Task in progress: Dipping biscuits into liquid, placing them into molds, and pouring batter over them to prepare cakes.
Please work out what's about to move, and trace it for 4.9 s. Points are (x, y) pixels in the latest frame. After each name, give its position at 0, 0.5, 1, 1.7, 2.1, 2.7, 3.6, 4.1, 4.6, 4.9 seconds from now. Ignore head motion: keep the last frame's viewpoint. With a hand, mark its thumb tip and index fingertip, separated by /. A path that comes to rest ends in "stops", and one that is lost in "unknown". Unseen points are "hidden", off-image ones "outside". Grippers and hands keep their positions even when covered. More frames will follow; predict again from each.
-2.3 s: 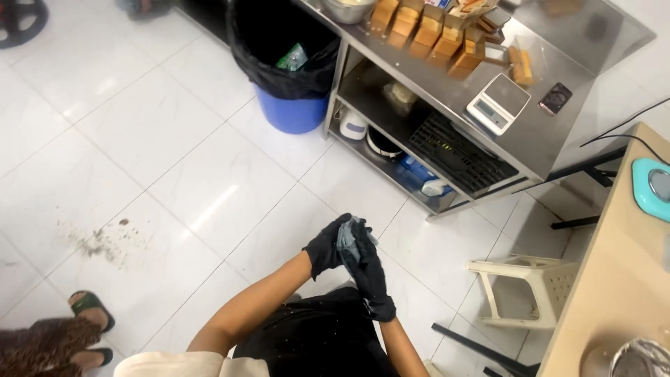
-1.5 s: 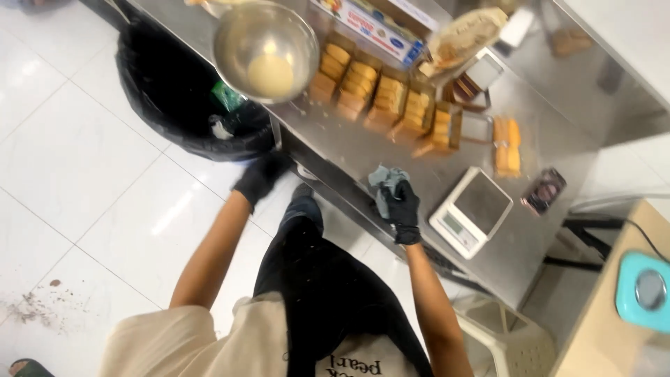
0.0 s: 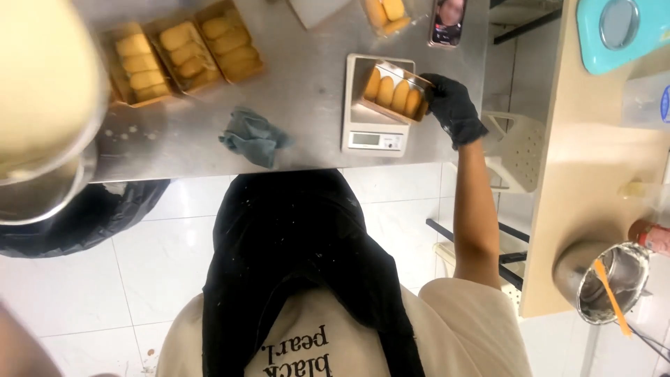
steel pot of batter: hidden (256, 104) (276, 91) (305, 66) (336, 55) (271, 119) (272, 143) (269, 141) (269, 140) (271, 132)
orange-handled spatula: hidden (313, 138) (313, 138) (313, 138) (313, 138) (290, 130) (273, 124) (227, 133) (287, 191) (304, 166)
right hand: (426, 88)/(420, 76) (402, 148)/(400, 140) (396, 150)/(404, 144) (399, 151)/(403, 143) (408, 141)/(409, 122) (283, 149)/(272, 128) (308, 117)/(290, 96) (262, 100)/(236, 94) (327, 183)/(318, 192) (342, 188)/(330, 160)

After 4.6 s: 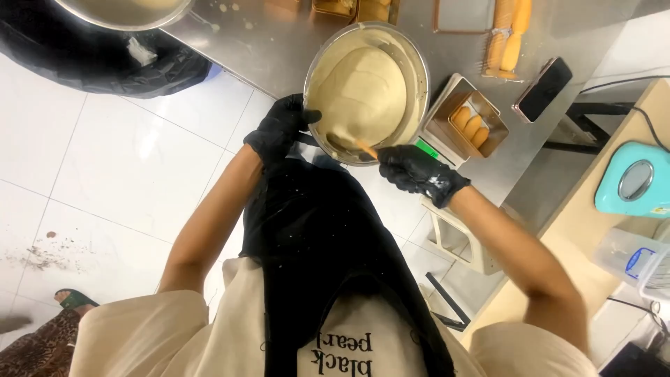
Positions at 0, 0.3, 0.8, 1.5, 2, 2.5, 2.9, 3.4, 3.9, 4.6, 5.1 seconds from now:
orange-handled spatula: (361, 147) (381, 135) (350, 119) (360, 100) (371, 132) (355, 117) (347, 143) (365, 98) (379, 117) (403, 156) (377, 135)
left hand: (318, 113)/(323, 104) (324, 129)/(319, 119) (323, 137)/(316, 123) (322, 136)/(315, 121) (324, 136)/(318, 130) (323, 136)/(322, 116) (320, 139)/(320, 125) (318, 137)/(320, 119) (321, 141)/(321, 120) (324, 137)/(324, 128) (323, 133)/(324, 125)
right hand: (388, 162)/(371, 166) (388, 176)/(394, 145) (361, 147)/(363, 117) (368, 145)/(372, 114) (371, 165)/(378, 138) (364, 134)/(359, 121) (362, 164)/(359, 142) (364, 133)/(365, 112) (396, 151)/(399, 123) (423, 175)/(433, 183) (381, 180)/(388, 148)

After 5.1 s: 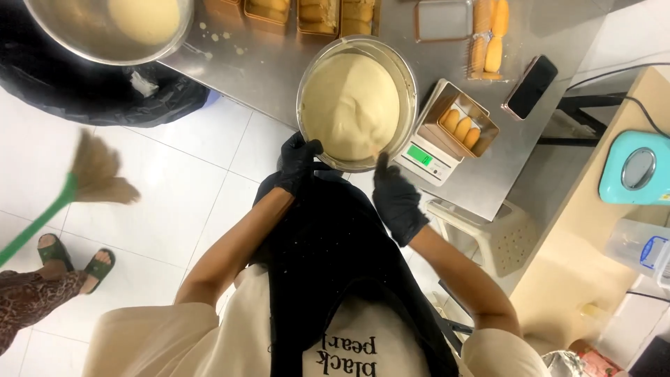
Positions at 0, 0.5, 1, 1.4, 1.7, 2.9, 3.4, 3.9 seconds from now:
steel pot of batter: (357, 103) (355, 102) (361, 98) (424, 91) (471, 95) (505, 86) (498, 94) (507, 95)
orange-handled spatula: (371, 141) (349, 144) (360, 120) (528, 124) (560, 137) (517, 175) (518, 173) (523, 172)
left hand: (319, 144)/(320, 137) (316, 138)/(316, 132) (319, 138)/(318, 128) (368, 99)/(371, 90) (420, 80)/(424, 75) (475, 34)/(471, 33) (468, 45)/(460, 48) (477, 46)/(470, 52)
right hand: (380, 185)/(384, 153) (352, 182)/(354, 157) (376, 150)/(372, 126) (533, 160)/(539, 134) (562, 177)/(575, 146) (511, 232)/(525, 199) (513, 226)/(527, 197) (516, 219)/(529, 193)

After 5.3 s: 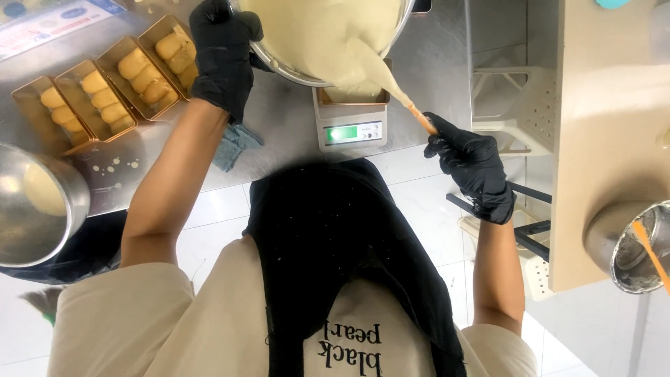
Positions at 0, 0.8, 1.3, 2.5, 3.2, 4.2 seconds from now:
gold rectangular tin with biscuits: (354, 94) (354, 94) (354, 94) (354, 94) (354, 94) (394, 69)
steel pot of batter: (327, 29) (349, 35) (338, 18) outside (239, 116) (248, 129)
orange-handled spatula: (403, 99) (447, 97) (455, 116) (466, 64) (285, 129) (285, 129)
left hand: (249, 19)/(252, 18) (279, 18)/(276, 18) (255, 8)/(260, 8) (276, 12)/(275, 7) (222, 186)/(215, 172) (235, 188)/(233, 182)
right hand: (446, 153)/(433, 115) (470, 148)/(463, 114) (479, 156)/(471, 146) (504, 103)/(495, 83) (372, 118)/(400, 35) (406, 93)/(431, 42)

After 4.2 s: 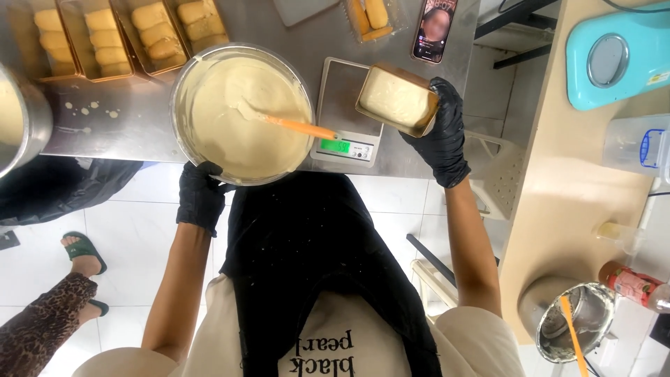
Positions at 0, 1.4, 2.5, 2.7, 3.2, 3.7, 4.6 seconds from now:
gold rectangular tin with biscuits: (398, 99) (373, 106) (422, 125) stops
gold rectangular tin with biscuits: (199, 23) (199, 23) (199, 23) (199, 23) (199, 23) (209, 27) (374, 104)
steel pot of batter: (243, 114) (241, 115) (236, 115) (237, 117) (222, 127) (100, 149) (203, 32)
left hand: (212, 167)/(212, 161) (211, 168)/(212, 159) (208, 169)/(210, 158) (209, 170)/(213, 156) (192, 186)/(192, 178) (111, 224)/(96, 207) (165, 105)/(155, 83)
right hand: (399, 127)/(433, 88) (367, 141)/(409, 99) (403, 146)/(446, 136) (400, 140)/(445, 130) (345, 100)/(344, 83) (256, 42)/(260, 42) (315, 126)/(315, 102)

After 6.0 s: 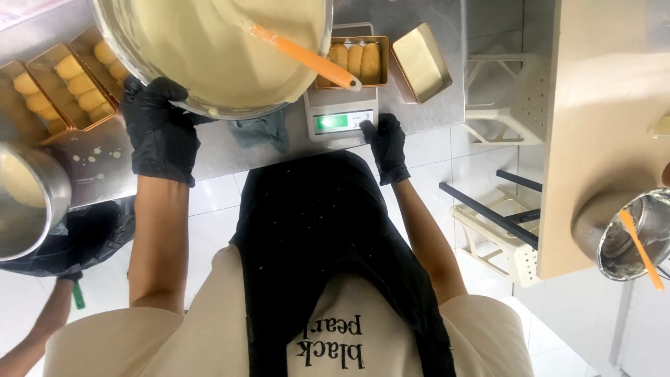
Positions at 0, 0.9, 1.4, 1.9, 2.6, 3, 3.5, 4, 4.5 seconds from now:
steel pot of batter: (215, 40) (325, 3) (322, 1) (329, 5) (340, 2) (327, 3) (306, 6) (298, 11) (322, 10)
orange-handled spatula: (293, 50) (395, 14) (410, 49) (432, 61) (432, 62) (416, 80) (399, 81) (406, 64) (429, 71)
left hand: (177, 91)/(156, 69) (255, 24)/(254, 3) (249, 5)/outside (262, 7)/(262, 1) (272, 4)/(275, 5) (262, 6)/outside (241, 14)/(241, 7) (235, 14)/(231, 5) (255, 11)/(250, 10)
right hand: (365, 122)/(374, 123) (430, 48)/(420, 28) (451, 100)/(448, 79) (465, 111)/(461, 87) (459, 111)/(459, 87) (455, 132)/(452, 104) (439, 128)/(435, 104) (441, 113)/(439, 91) (468, 130)/(460, 98)

